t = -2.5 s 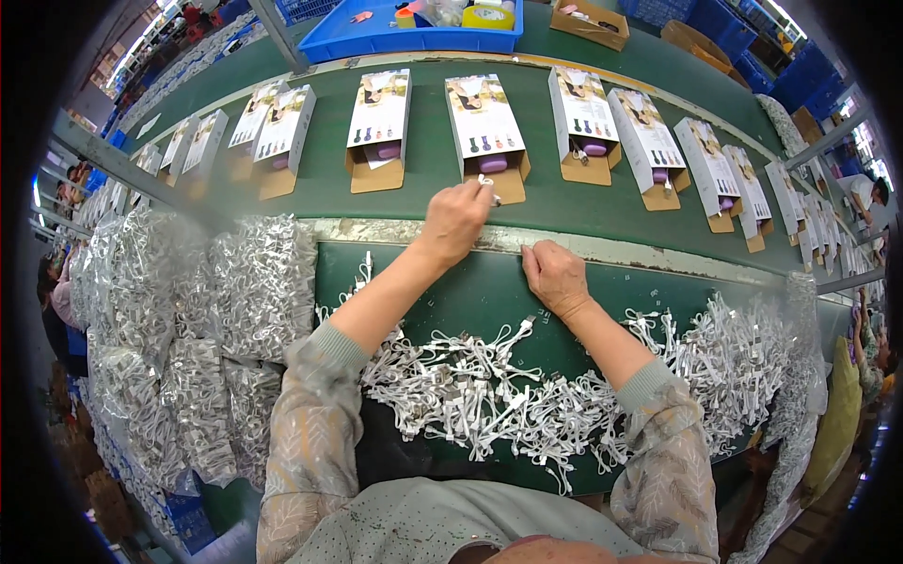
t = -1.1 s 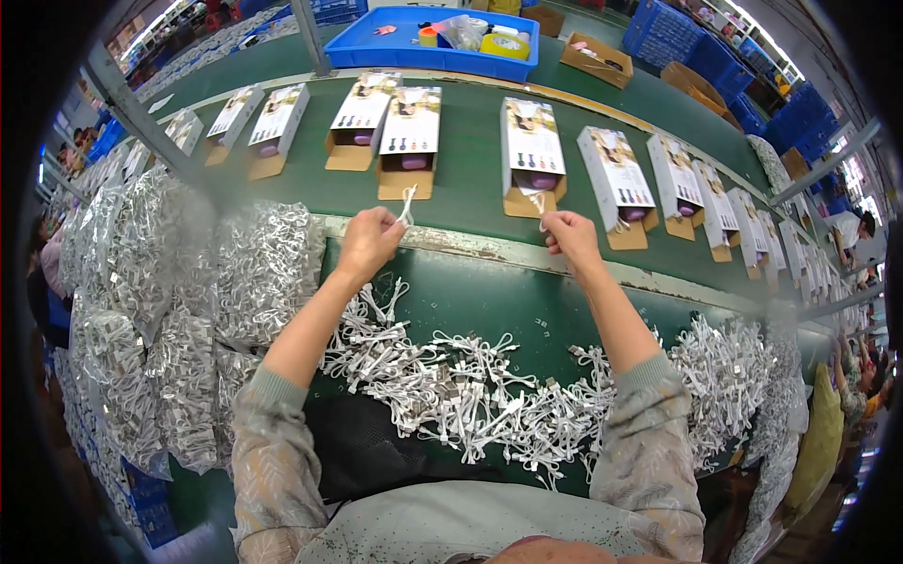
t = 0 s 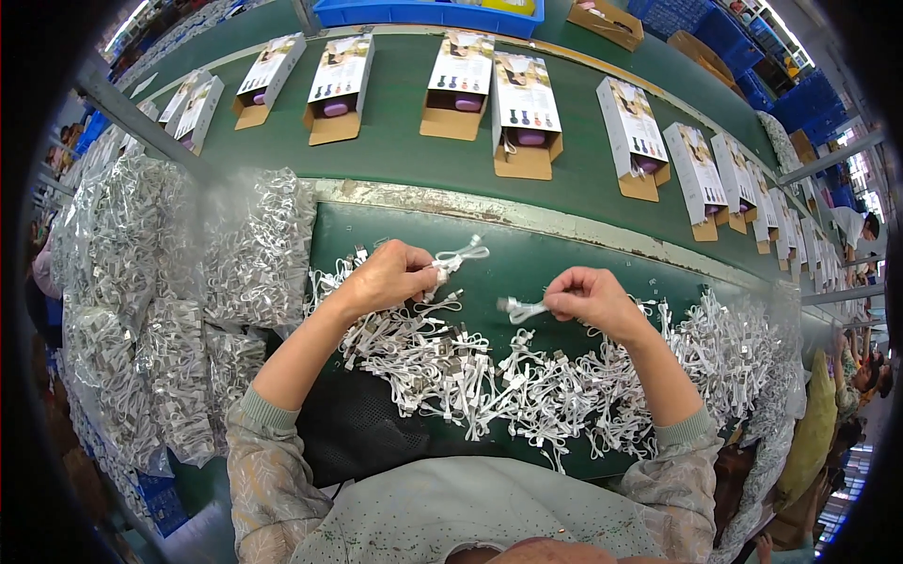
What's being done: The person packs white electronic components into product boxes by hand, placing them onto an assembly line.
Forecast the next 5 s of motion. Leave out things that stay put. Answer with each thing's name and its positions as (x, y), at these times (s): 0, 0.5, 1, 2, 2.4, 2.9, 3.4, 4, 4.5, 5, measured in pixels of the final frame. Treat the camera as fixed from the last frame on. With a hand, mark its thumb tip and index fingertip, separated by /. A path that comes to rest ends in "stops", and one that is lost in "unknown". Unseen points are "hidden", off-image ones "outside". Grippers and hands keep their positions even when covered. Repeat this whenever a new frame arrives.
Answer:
white coiled USB cable: (459, 258) (386, 186) (426, 114) (320, 201) (320, 201) (320, 201) (320, 201) hidden hidden hidden
white coiled USB cable: (523, 307) (501, 141) (546, 136) hidden hidden hidden hidden hidden hidden hidden
white coiled USB cable: hidden hidden hidden (323, 282) (306, 254) (296, 241) (409, 150) (692, 199) stops
white coiled USB cable: hidden hidden hidden (391, 279) (363, 203) (389, 121) hidden hidden hidden hidden
white coiled USB cable: hidden hidden hidden (462, 274) (452, 265) (452, 265) (452, 265) (379, 163) (407, 96) hidden
left hand: (433, 273)/(424, 286) (395, 221)/(395, 239) (434, 142)/(430, 155) (322, 280)/(320, 289) (306, 258)/(308, 254) (298, 243)/(299, 237) (404, 159)/(408, 140) (341, 175)/(334, 178) (394, 79)/(387, 80) (369, 249)/(404, 200)
right hand: (550, 301)/(549, 297) (507, 154)/(507, 157) (536, 136)/(550, 138) (390, 291)/(392, 290) (362, 214)/(365, 219) (401, 135)/(416, 139) (475, 222)/(487, 229) (498, 235)/(511, 243) unknown

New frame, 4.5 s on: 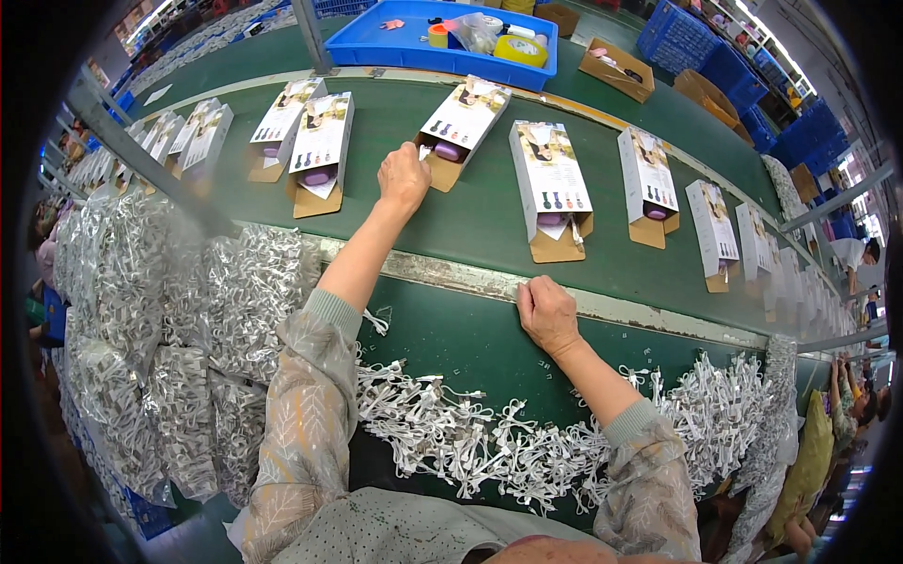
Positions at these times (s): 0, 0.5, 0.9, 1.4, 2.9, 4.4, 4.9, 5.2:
white coiled USB cable: hidden hidden hidden hidden (537, 322) (632, 276) hidden hidden
white coiled USB cable: hidden hidden hidden hidden hidden hidden (740, 397) (713, 346)
left hand: (419, 159)/(412, 159) (408, 361)/(442, 321) (381, 409)/(367, 404) (530, 254)/(513, 222) (468, 400)/(458, 375) (631, 286)/(629, 285) (595, 362)/(612, 340) (603, 350)/(607, 344)

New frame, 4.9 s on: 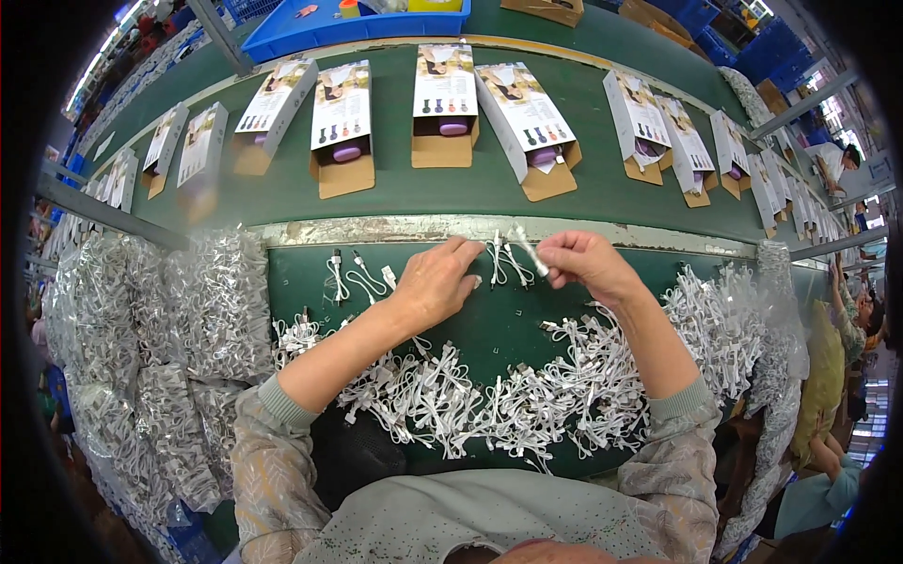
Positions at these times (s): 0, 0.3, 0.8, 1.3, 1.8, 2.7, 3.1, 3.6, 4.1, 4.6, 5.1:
white coiled USB cable: (531, 251) (514, 188) (494, 143) (494, 143) hidden hidden hidden hidden hidden hidden hidden
white coiled USB cable: (497, 259) (497, 259) (456, 262) (375, 190) (376, 134) (386, 147) (386, 147) hidden hidden hidden hidden
white coiled USB cable: (516, 264) (516, 264) (516, 264) (516, 264) (498, 203) hidden hidden hidden hidden hidden hidden
white coiled USB cable: (367, 278) (367, 278) (367, 278) (367, 278) (367, 278) (325, 290) (298, 243) (325, 144) (330, 129) (330, 129) hidden
white coiled USB cable: hidden hidden hidden hidden hidden hidden hidden hidden (361, 286) (312, 177) (356, 169)
white coiled USB cable: hidden hidden hidden hidden hidden hidden (303, 299) (303, 299) (303, 299) (294, 291) (263, 183)
left hand: (466, 279)/(483, 248) (487, 266)/(492, 258) (460, 277)/(454, 267) (390, 204)/(391, 215) (390, 146)/(380, 135) (310, 286)/(310, 281) (302, 255)/(298, 255) (340, 151)/(337, 153) (269, 286)/(281, 269) (267, 312)/(261, 311) (253, 195)/(248, 198)
right hand: (542, 251)/(539, 254) (523, 188)/(522, 190) (489, 190)/(490, 170) (484, 235)/(481, 223) (519, 218)/(524, 216) (373, 298)/(381, 293) (447, 170)/(458, 170) (340, 359)/(317, 338) (356, 291)/(366, 294) (316, 181)/(328, 186) (288, 341)/(265, 306)

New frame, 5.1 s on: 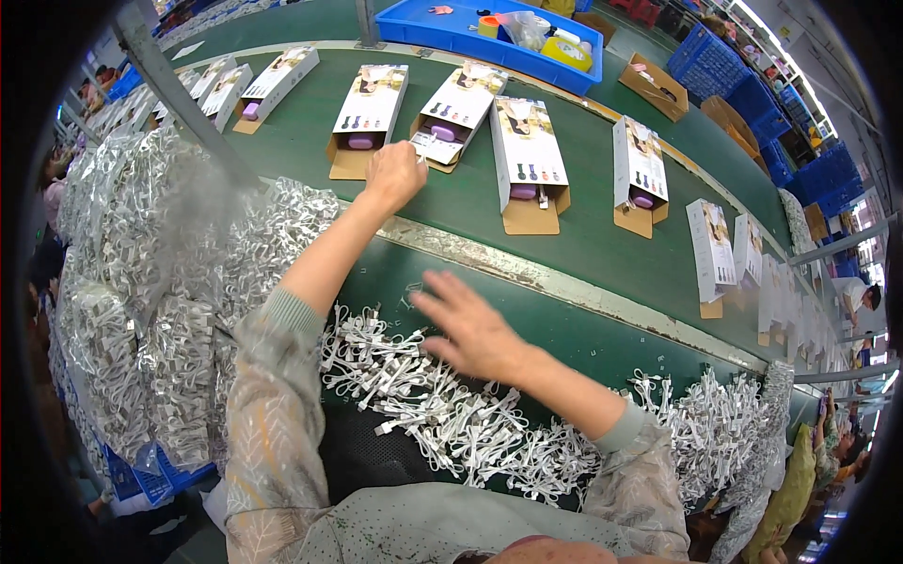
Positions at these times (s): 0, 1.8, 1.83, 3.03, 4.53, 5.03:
white coiled USB cable: hidden hidden hidden hidden (329, 243) (441, 139)
left hand: (421, 167)/(409, 167) (306, 265)/(315, 270) (309, 249)/(316, 255) (299, 401)/(309, 361) (309, 260)/(318, 263) (314, 271)/(319, 271)
right hand: (433, 340)/(423, 295) (446, 183)/(451, 197) (452, 189)/(460, 205) (329, 424)/(337, 407) (380, 252)/(384, 263) (441, 154)/(449, 152)

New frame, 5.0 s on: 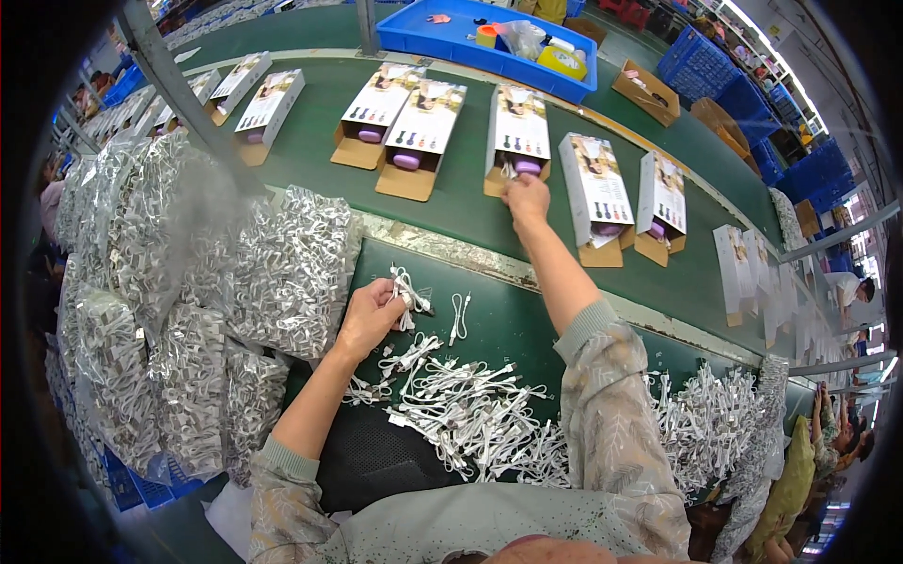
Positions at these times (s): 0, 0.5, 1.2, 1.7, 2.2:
white coiled USB cable: (508, 171) (534, 180) hidden hidden hidden
white coiled USB cable: (460, 317) (429, 320) (520, 190) (564, 204) hidden
white coiled USB cable: (401, 298) (388, 288) (381, 283) (398, 281) (358, 276)
white coiled USB cable: (416, 298) (405, 291) (398, 269) (426, 287) (516, 171)
left hand: (399, 299)/(399, 298) (397, 290)/(396, 289) (385, 281)/(382, 285) (407, 287)/(408, 286) (367, 285)/(368, 284)
right hand: (498, 180)/(502, 178) (465, 311)/(459, 300) (512, 193)/(505, 201) (425, 301)/(429, 297) (507, 175)/(516, 187)

